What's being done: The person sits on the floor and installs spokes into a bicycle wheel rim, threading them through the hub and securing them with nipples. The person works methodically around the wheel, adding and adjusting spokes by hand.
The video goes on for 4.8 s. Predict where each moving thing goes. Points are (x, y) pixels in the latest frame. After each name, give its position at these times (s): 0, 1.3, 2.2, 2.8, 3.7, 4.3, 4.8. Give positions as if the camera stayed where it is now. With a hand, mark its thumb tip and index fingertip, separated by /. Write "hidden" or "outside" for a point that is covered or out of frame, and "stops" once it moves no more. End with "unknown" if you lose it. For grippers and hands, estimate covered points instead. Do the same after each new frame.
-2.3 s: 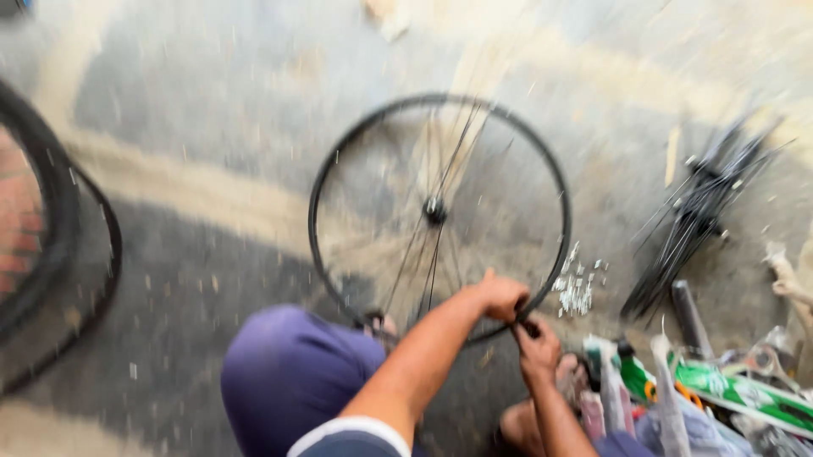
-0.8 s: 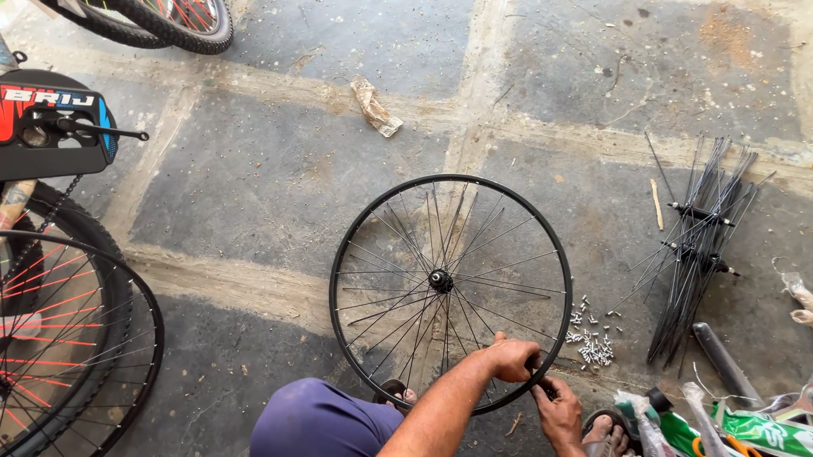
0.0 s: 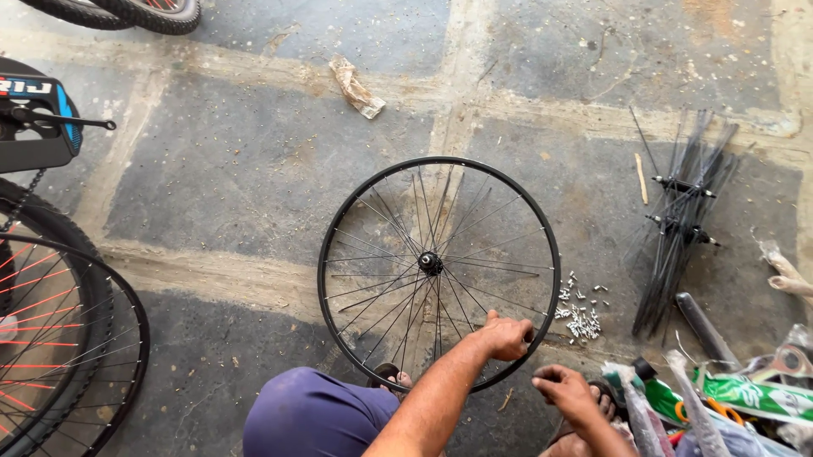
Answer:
black spoked bicycle wheel without tire: (434, 269) (431, 269) (431, 268) (436, 265) (478, 299) (485, 240) (487, 238)
left hand: (523, 350)/(528, 338) (516, 348)/(523, 335) (514, 343)/(524, 336) (533, 328)/(532, 293) (454, 235)/(422, 211) (494, 232)/(477, 195) (467, 297)/(465, 277)
right hand: (531, 377)/(530, 373) (552, 367)/(556, 370) unknown

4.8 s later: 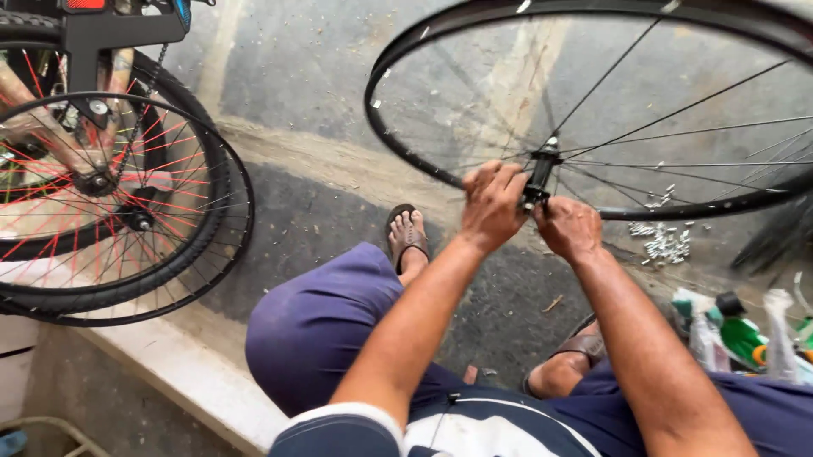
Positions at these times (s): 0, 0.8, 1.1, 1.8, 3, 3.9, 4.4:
black spoked bicycle wheel without tire: (565, 133) (528, 161) (529, 158) (528, 163) stops
left hand: (525, 196)/(526, 174) (516, 151)/(517, 153) (513, 152)/(513, 159) (540, 206)/(503, 189) (520, 211)/(515, 189) (534, 216)/(527, 211) (510, 194)/(498, 187)
right hand: (535, 205)/(546, 214) (563, 248)/(579, 255) (553, 263)/(571, 274) (530, 289)/(548, 296) (549, 192)/(560, 202) (561, 204)/(575, 192) (539, 270)/(539, 284)

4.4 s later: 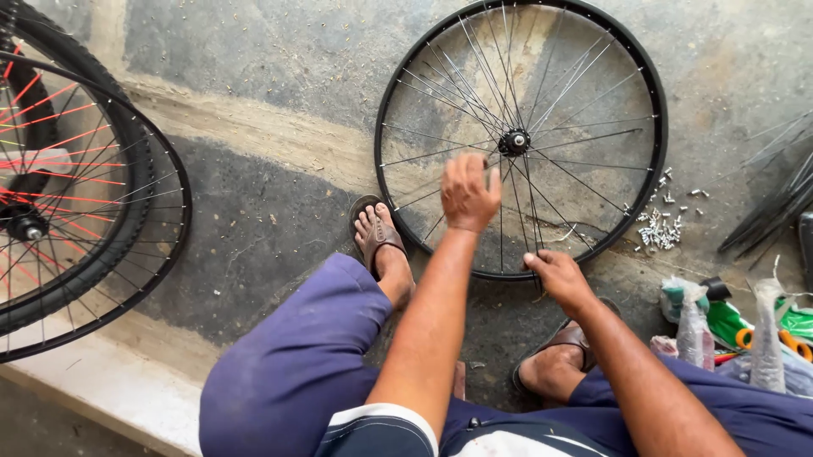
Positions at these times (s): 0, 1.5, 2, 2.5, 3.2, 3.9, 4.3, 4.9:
black spoked bicycle wheel without tire: (518, 141) (515, 137) (514, 135) (505, 125) stops
left hand: (498, 176)/(484, 167) (526, 230)/(503, 224) (520, 235)/(507, 225) (543, 256)/(531, 249) (591, 239)/(578, 233) (588, 242)/(575, 237) (586, 242)/(576, 238) (588, 248)/(574, 233)
right hand: (527, 257)/(526, 270) (572, 262)/(576, 272) (571, 260)/(575, 270) (587, 239)/(592, 245) (625, 265)/(623, 263) (602, 266)/(606, 260) (591, 264)/(594, 255) (589, 264)/(591, 254)

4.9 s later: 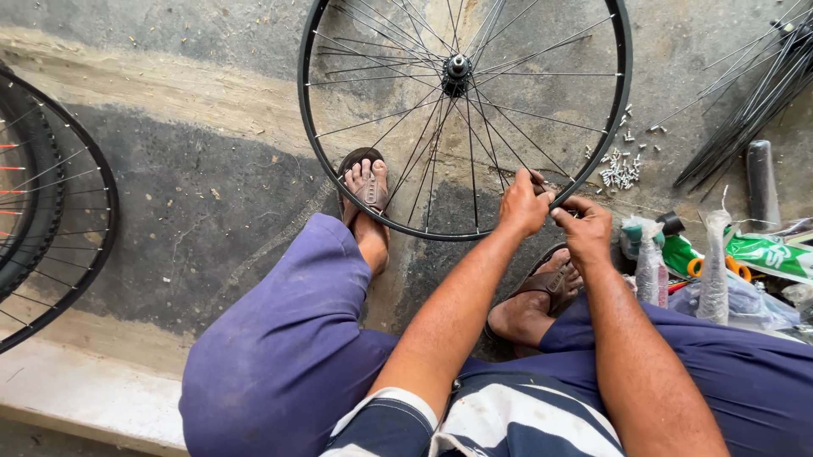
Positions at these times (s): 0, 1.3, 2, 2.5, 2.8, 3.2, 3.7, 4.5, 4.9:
black spoked bicycle wheel without tire: (460, 74) (457, 73) (455, 76) (455, 73) (454, 72) (452, 71) (458, 67) (477, 65) (475, 65)
left hand: (551, 195)/(537, 180) (543, 182)/(524, 179) (539, 197)/(535, 199) (545, 193)/(539, 194) (550, 191)/(541, 193) (525, 161)/(518, 141) (509, 195)/(498, 192) (561, 183)/(550, 173) (561, 183)/(549, 174)
right hand: (553, 210)/(555, 200) (555, 209)/(549, 200) (553, 204)/(551, 200) (555, 207)/(555, 198) (553, 206)/(553, 196) (552, 204)/(553, 194) (561, 190)/(564, 182) (569, 209)/(574, 201) (571, 210)/(573, 202)

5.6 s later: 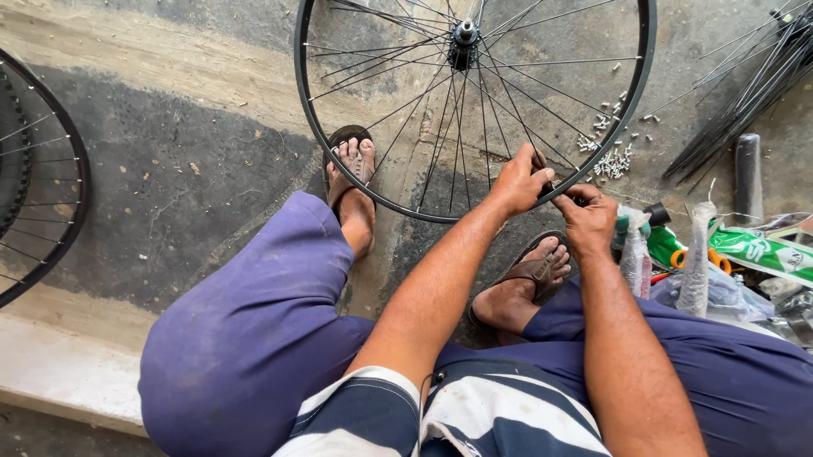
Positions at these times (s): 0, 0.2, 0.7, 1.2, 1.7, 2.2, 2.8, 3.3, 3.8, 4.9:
left hand: (551, 171)/(539, 164) (553, 175)/(543, 160) (553, 164)/(536, 143) (550, 159)/(524, 146) (539, 180)/(540, 169) (548, 177)/(547, 172) (551, 176)/(546, 168) (549, 176)/(542, 175) (545, 177)/(543, 176) (547, 194)/(552, 185)
right hand: (556, 196)/(562, 188) (556, 193)/(560, 182) (544, 185)/(551, 170) (559, 180)/(550, 174) (555, 175)/(548, 180) (561, 174)/(555, 180) (560, 176)/(554, 183) (557, 177)/(550, 186) (556, 178)/(551, 188) (573, 184)/(562, 193)

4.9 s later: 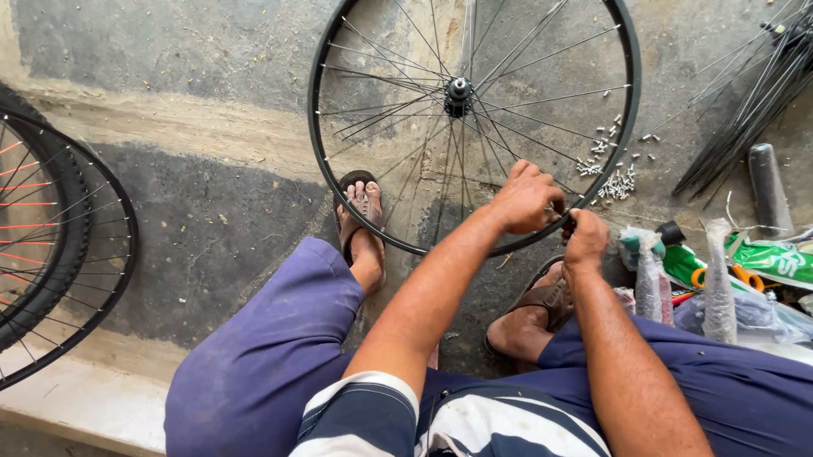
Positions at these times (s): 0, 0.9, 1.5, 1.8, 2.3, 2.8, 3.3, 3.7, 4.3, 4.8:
black spoked bicycle wheel without tire: (465, 98) (479, 107) (480, 100) (481, 101) (479, 100) (476, 98) (473, 96) (491, 85) (474, 130) (376, 164)
left hand: (552, 219)/(557, 210) (486, 148)/(481, 156) (446, 115)/(449, 114) (437, 97)/(445, 88) (427, 94)/(417, 87) (518, 190)/(513, 193) (517, 227)/(500, 212) (550, 213)/(536, 199) (522, 238)/(521, 221) (477, 258)/(482, 241)
right hand: (581, 207)/(571, 216) (523, 211)/(532, 206) (507, 223)/(510, 220) (500, 225)/(503, 223) (484, 235)/(488, 230) (487, 283)/(486, 276) (552, 239)/(551, 236) (620, 200)/(614, 185) (616, 282)/(616, 270) (506, 320)/(508, 310)

